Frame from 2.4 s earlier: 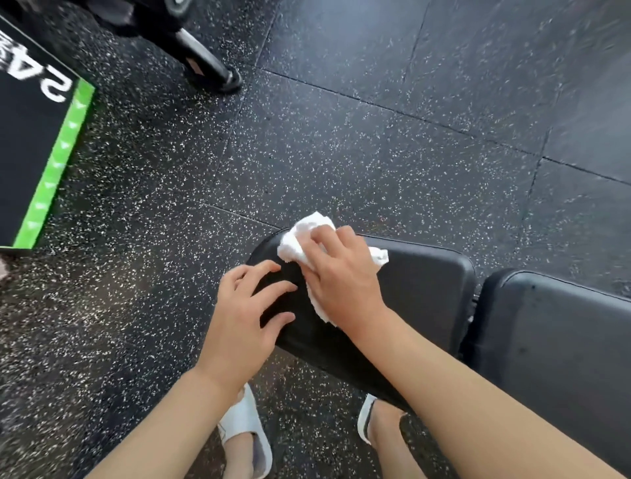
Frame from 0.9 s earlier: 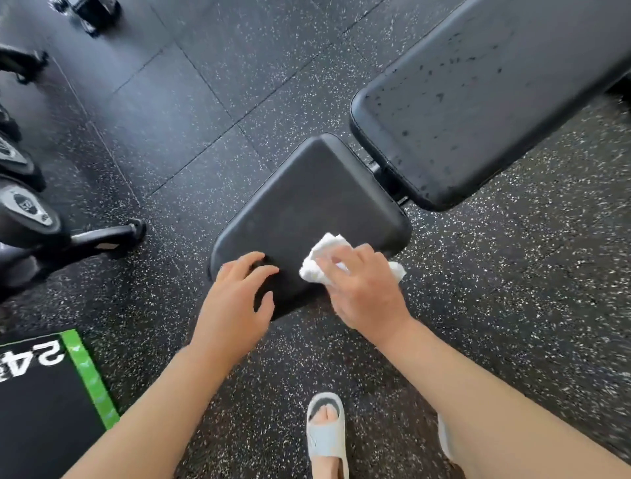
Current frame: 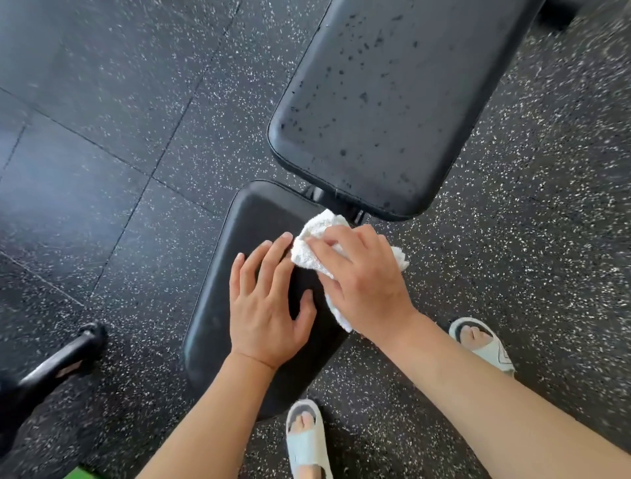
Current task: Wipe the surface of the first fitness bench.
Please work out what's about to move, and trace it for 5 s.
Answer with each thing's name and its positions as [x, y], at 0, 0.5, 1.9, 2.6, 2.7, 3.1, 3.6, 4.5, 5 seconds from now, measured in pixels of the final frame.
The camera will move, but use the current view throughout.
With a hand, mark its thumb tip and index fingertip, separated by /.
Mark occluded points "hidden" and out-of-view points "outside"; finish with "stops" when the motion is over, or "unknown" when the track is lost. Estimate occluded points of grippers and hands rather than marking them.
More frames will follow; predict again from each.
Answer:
white cleaning cloth: [330, 252] [346, 319] [368, 302] [361, 299] [360, 280] [334, 242] [244, 203] [378, 202] [286, 149]
left hand: [304, 288]/[291, 252] [310, 305]/[322, 263] [306, 304]/[329, 269] [306, 305]/[323, 267] [305, 305]/[322, 268] [310, 308]/[319, 273] [316, 312]/[327, 277] [277, 221]/[262, 196] [279, 219]/[263, 195]
right hand: [326, 261]/[317, 238] [343, 324]/[354, 306] [370, 305]/[382, 292] [362, 307]/[356, 281] [356, 284]/[354, 265] [328, 240]/[319, 226] [244, 209]/[232, 204] [397, 216]/[372, 209] [290, 155]/[276, 147]

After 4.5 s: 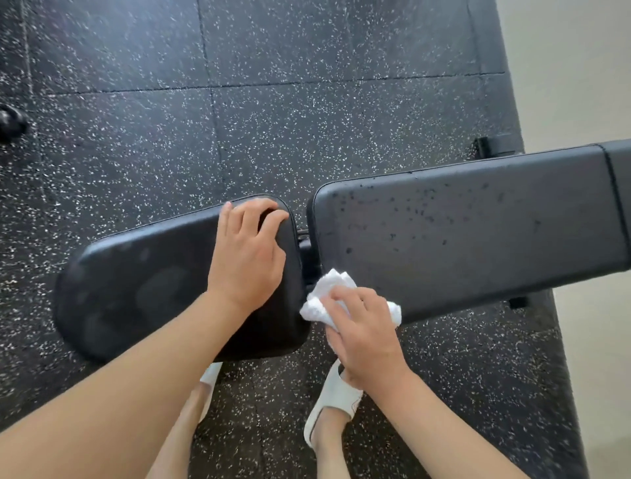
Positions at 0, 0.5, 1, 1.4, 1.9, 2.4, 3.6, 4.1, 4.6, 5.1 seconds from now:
white cleaning cloth: [335, 301] [323, 210] [337, 216] [331, 260] [314, 216] [339, 308] [359, 200] [347, 188] [423, 177] [358, 184]
left hand: [268, 241]/[277, 216] [270, 242]/[278, 215] [279, 239]/[277, 215] [280, 240]/[278, 216] [279, 241]/[275, 219] [280, 244]/[276, 222] [332, 234]/[320, 206] [340, 233]/[315, 210] [348, 231]/[316, 211] [352, 232]/[315, 213]
right hand: [335, 322]/[327, 302] [321, 216]/[319, 202] [331, 218]/[329, 206] [328, 275]/[324, 259] [295, 204]/[311, 202] [344, 320]/[342, 315] [354, 197]/[353, 187] [335, 171]/[347, 180] [409, 159]/[416, 173] [343, 170]/[355, 183]

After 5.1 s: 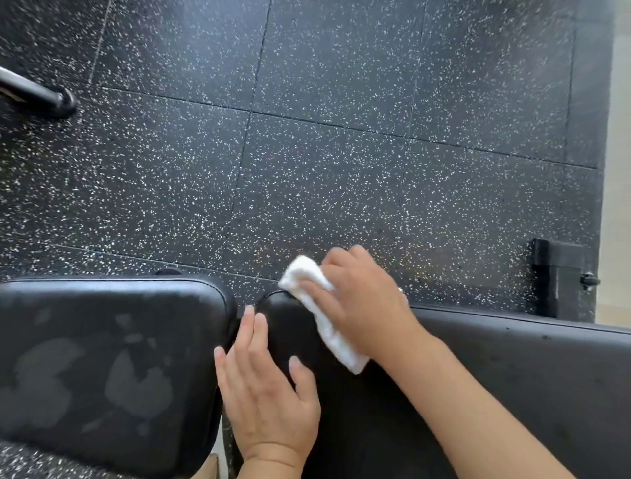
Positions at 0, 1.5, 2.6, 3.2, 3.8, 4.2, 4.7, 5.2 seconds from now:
white cleaning cloth: [321, 301] [315, 307] [309, 464] [275, 443] [286, 435] outside outside [443, 333]
left hand: [292, 361]/[258, 318] [291, 362]/[259, 319] [255, 406]/[266, 355] [222, 403]/[271, 360] [220, 397]/[275, 366] [316, 425]/[357, 401] [393, 400]/[419, 363] [390, 400]/[405, 356]
right hand: [303, 282]/[324, 293] [303, 285]/[323, 297] [298, 460]/[302, 436] [268, 453]/[270, 419] [274, 439]/[281, 403] [484, 472]/[486, 448] outside/[440, 471] [462, 320]/[451, 308]

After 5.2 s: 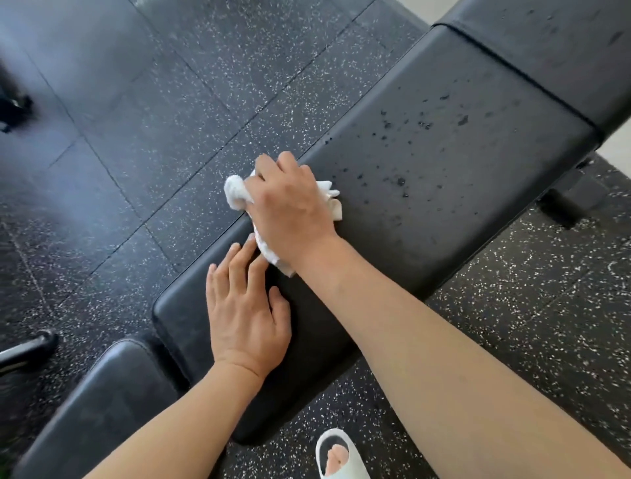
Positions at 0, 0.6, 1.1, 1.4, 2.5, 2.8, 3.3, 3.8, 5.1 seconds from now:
white cleaning cloth: [266, 212] [322, 201] [364, 272] [335, 145] [336, 273] [461, 223] [405, 288] [344, 381] [409, 291]
right hand: [257, 193]/[253, 193] [314, 188]/[311, 188] [352, 271]/[340, 263] [321, 117]/[318, 126] [331, 267]/[328, 262] [460, 213]/[461, 211] [408, 291]/[407, 274] [353, 370]/[362, 359] [430, 285]/[445, 279]

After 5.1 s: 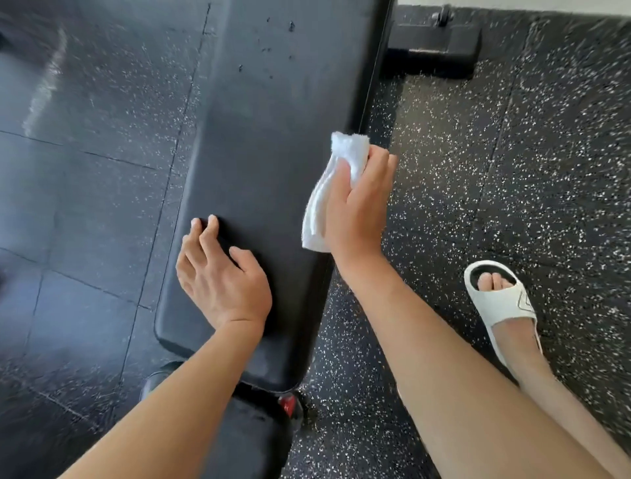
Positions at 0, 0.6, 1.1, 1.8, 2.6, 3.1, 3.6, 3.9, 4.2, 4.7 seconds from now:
white cleaning cloth: [335, 183] [338, 195] [350, 156] [347, 98] [312, 115] [227, 110] [243, 177] [316, 39] [316, 49] [228, 29]
left hand: [232, 252]/[212, 223] [233, 256]/[220, 220] [289, 132]/[275, 100] [291, 138]/[274, 107] [276, 141]/[262, 117] [242, 222]/[232, 199] [222, 226]/[212, 214] [214, 141]/[197, 130] [206, 119]/[208, 131] [205, 121]/[205, 129]
right hand: [345, 165]/[355, 155] [345, 175]/[352, 160] [359, 134]/[366, 121] [347, 94]/[338, 85] [297, 112]/[294, 115] [209, 110]/[200, 119] [230, 182]/[232, 181] [308, 55]/[284, 47] [299, 57]/[295, 58] [208, 30]/[219, 29]

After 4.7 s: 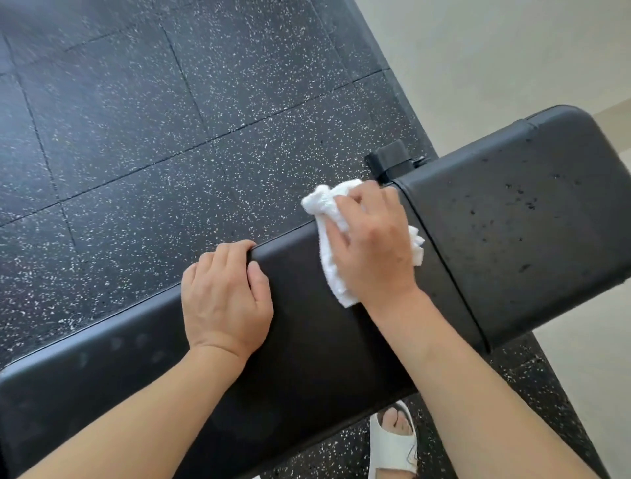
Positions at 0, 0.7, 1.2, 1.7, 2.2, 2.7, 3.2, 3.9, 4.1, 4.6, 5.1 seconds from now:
white cleaning cloth: [345, 229] [421, 320] [342, 200] [407, 299] [322, 234] [280, 253] [359, 213] [197, 294] [75, 357] [129, 323] outside
left hand: [249, 265]/[247, 251] [251, 265]/[247, 250] [250, 264]/[246, 248] [250, 263]/[245, 248] [248, 266]/[244, 249] [253, 267]/[251, 254] [251, 268]/[246, 252] [95, 361]/[92, 320] outside/[2, 366] outside outside/[10, 398]
right hand: [330, 213]/[341, 216] [416, 314]/[411, 293] [332, 171]/[331, 175] [400, 284]/[391, 270] [308, 214]/[317, 221] [258, 230]/[276, 238] [336, 184]/[359, 206] [177, 266]/[200, 282] [49, 335]/[72, 339] [117, 296]/[133, 307] outside

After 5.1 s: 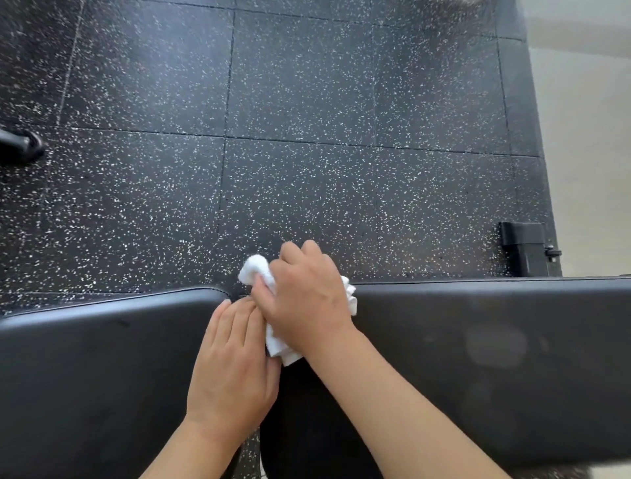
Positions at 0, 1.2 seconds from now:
white cleaning cloth: [281, 304] [504, 340]
left hand: [264, 343]/[261, 310] [387, 350]/[389, 318]
right hand: [260, 273]/[282, 290] [496, 324]/[494, 317]

